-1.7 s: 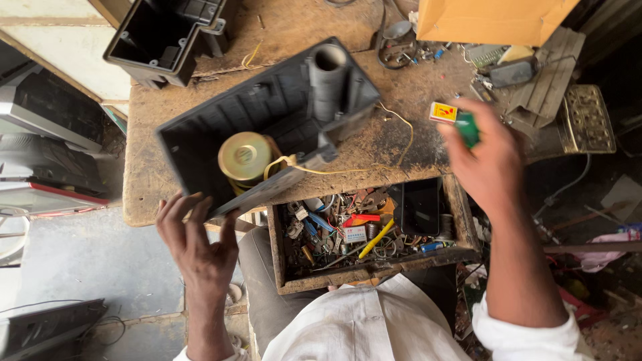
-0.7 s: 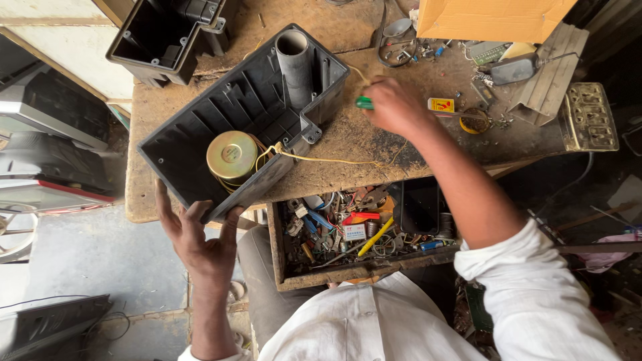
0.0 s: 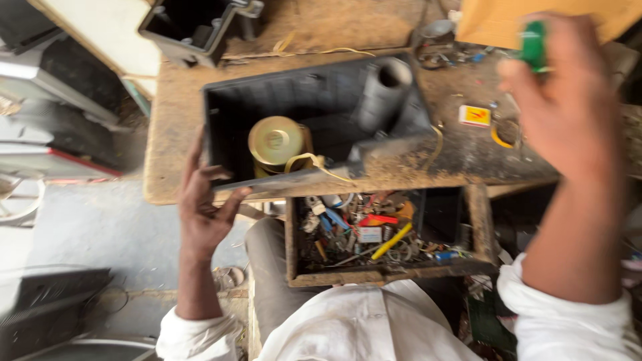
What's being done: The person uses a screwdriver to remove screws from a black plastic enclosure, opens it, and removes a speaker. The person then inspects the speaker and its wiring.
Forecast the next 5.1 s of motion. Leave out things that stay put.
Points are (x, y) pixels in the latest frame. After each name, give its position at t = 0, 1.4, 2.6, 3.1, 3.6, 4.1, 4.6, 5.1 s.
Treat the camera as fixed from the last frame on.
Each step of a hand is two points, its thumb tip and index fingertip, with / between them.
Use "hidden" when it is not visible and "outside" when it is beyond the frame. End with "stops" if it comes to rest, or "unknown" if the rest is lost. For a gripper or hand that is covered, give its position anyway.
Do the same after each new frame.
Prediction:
black plastic speaker enclosure with port tube: (316, 122) (324, 122) (324, 124) (328, 126) (331, 130) stops
green-handled screwdriver: (532, 50) (327, 75) (302, 59) (301, 62) (308, 69) (304, 60) (302, 69) (300, 71)
round brass-coloured speaker with yellow wire: (278, 144) (293, 142) stops
left hand: (251, 189)/(231, 173) (230, 173)/(218, 142) (225, 172)/(219, 144) (226, 174)/(214, 142) (223, 157)/(219, 137) (313, 122)/(307, 99) (312, 107)/(312, 99) (313, 108)/(309, 98)
right hand: (516, 72)/(531, 38) (329, 67)/(340, 25) (292, 3)/(297, 45) (285, 55)/(273, 7) (298, 46)/(290, 18) (281, 27)/(297, 54) (282, 44)/(276, 5) (295, 52)/(278, 22)

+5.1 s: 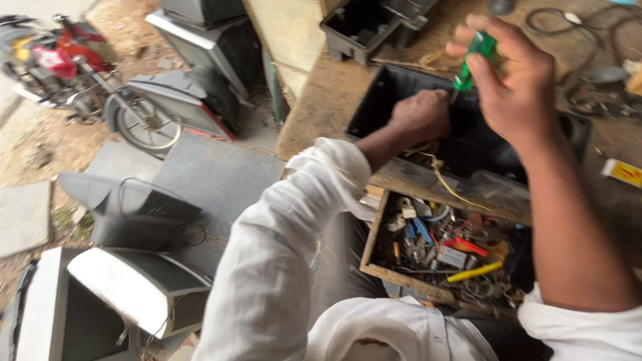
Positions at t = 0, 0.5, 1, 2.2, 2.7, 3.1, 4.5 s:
green-handled screwdriver: (467, 72) (470, 78) (467, 59) (475, 63) (482, 62) (482, 77) (532, 89)
left hand: (444, 118)/(442, 109) (441, 125)/(437, 113) (438, 130)/(432, 112) (435, 131)/(431, 119) (433, 135)/(427, 124) (433, 133)/(426, 125) (435, 125)/(431, 120)
right hand: (470, 55)/(468, 27) (467, 59)/(476, 34) (460, 62)/(483, 22) (474, 53)/(489, 24) (479, 58)/(504, 21) (494, 60)/(521, 13) (549, 77)/(594, 39)

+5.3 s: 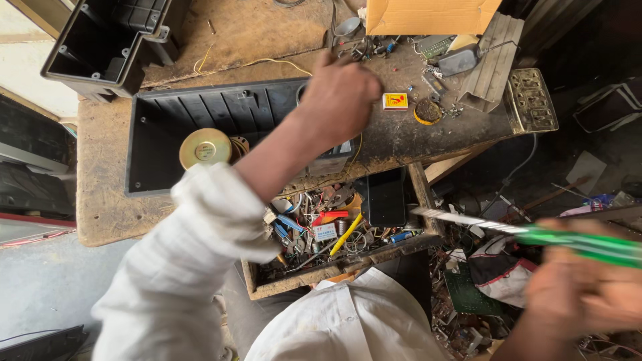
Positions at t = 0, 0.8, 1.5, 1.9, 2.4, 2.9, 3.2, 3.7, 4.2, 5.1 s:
black plastic speaker enclosure with port tube: (239, 133) (239, 133) (253, 138) (253, 138) (250, 136) (237, 143) (239, 135) (243, 132) (233, 101) (121, 162)
green-handled screwdriver: (532, 235) (334, 239) (316, 244) stops
round brass-coloured speaker with yellow wire: (209, 152) (209, 152) (209, 152) (205, 154) (196, 98) (377, 131) (411, 167) (427, 179) (435, 191) (304, 152)
left hand: (356, 95)/(364, 101) (229, 128)/(182, 89) (240, 196)/(159, 179) (241, 197)/(162, 182) (238, 197)/(162, 180) (241, 195)/(162, 179) (251, 188)/(173, 181) (241, 192)/(201, 186) (240, 170)/(213, 177) (172, 203)/(119, 223)
right hand: (564, 252)/(573, 249) (351, 257)/(364, 255) (198, 170)/(203, 118) (195, 177)/(208, 133) (200, 86)/(207, 63) (426, 100)/(358, 78) (452, 143)/(395, 116) (470, 168)/(404, 146) (483, 189)/(420, 159) (298, 155)/(305, 110)

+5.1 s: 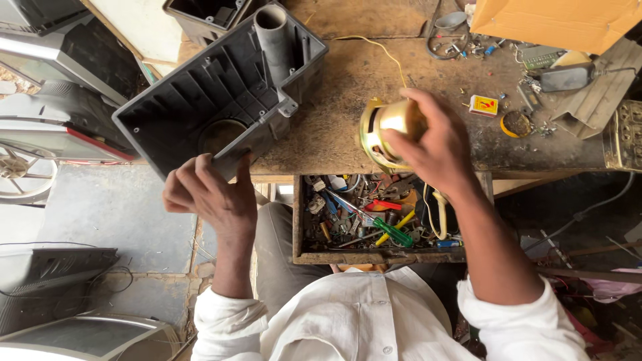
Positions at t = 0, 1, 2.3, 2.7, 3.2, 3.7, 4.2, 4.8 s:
round brass-coloured speaker with yellow wire: (393, 132) (382, 118) (358, 199) (357, 201) (365, 201) (367, 202) (365, 202) (363, 180)
left hand: (255, 152)/(210, 157) (410, 138)/(367, 85) (323, 171)/(359, 171) (320, 175)/(356, 173) (329, 177)/(358, 169) (334, 180)/(360, 173) (329, 178)/(358, 171) (334, 182)/(358, 171)
right hand: (386, 133)/(404, 91) (484, 205)/(491, 195) (347, 256)/(360, 188) (358, 260)/(369, 208) (359, 307)/(343, 251) (353, 267)/(375, 196) (365, 318)/(352, 268) (388, 234)/(407, 205)

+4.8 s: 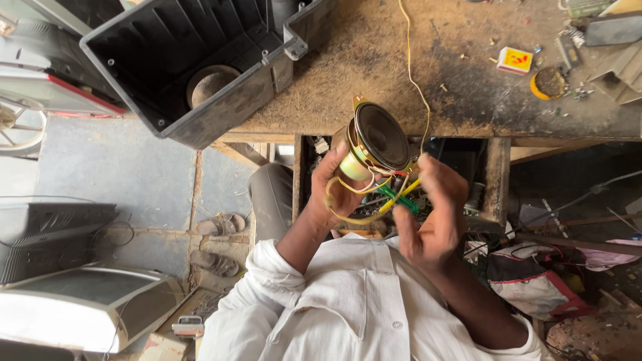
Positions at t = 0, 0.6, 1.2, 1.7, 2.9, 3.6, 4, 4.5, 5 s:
round brass-coloured speaker with yellow wire: (373, 142) (365, 142) (353, 146) (327, 141) (221, 175) (280, 155) (343, 158) (370, 179) (395, 190)
left hand: (341, 143)/(367, 132) (383, 171)/(346, 125) (371, 176)/(325, 135) (337, 169)/(300, 129) (227, 220)/(216, 172) (281, 185)/(260, 135) (340, 179)/(325, 148) (385, 214)/(359, 160) (396, 227)/(384, 158)
right hand: (400, 203)/(424, 173) (414, 193)/(416, 182) (439, 172)/(451, 156) (445, 176)/(452, 165) unknown

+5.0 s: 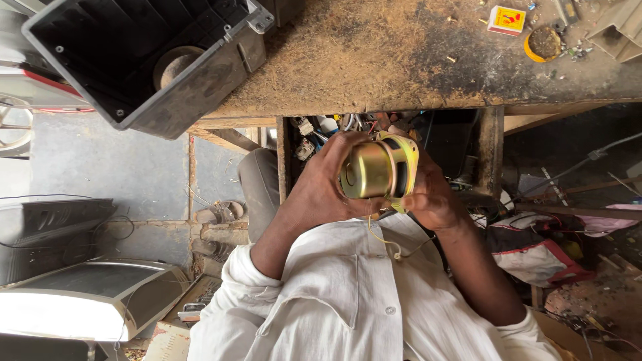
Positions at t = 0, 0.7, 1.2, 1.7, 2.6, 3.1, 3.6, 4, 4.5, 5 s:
round brass-coloured speaker with yellow wire: (379, 169) (408, 171) (412, 171) (414, 169) (388, 162) (372, 169) (373, 171) (365, 161) stops
left hand: (382, 208)/(366, 136) (385, 206)/(377, 145) (387, 208)/(380, 155) (392, 209)/(384, 146) (384, 204)/(362, 125) (340, 147)/(362, 132) (327, 137)/(372, 135) (324, 138)/(361, 134) (326, 138)/(358, 136) (335, 142)/(362, 135)
right hand: (405, 203)/(390, 133) (447, 183)/(400, 140) (450, 182)/(404, 137) (452, 186)/(409, 126) (403, 199)/(425, 119) (380, 208)/(419, 130) (362, 207)/(394, 146) (360, 211)/(379, 162) (361, 205)/(375, 166) (363, 203)/(376, 151)

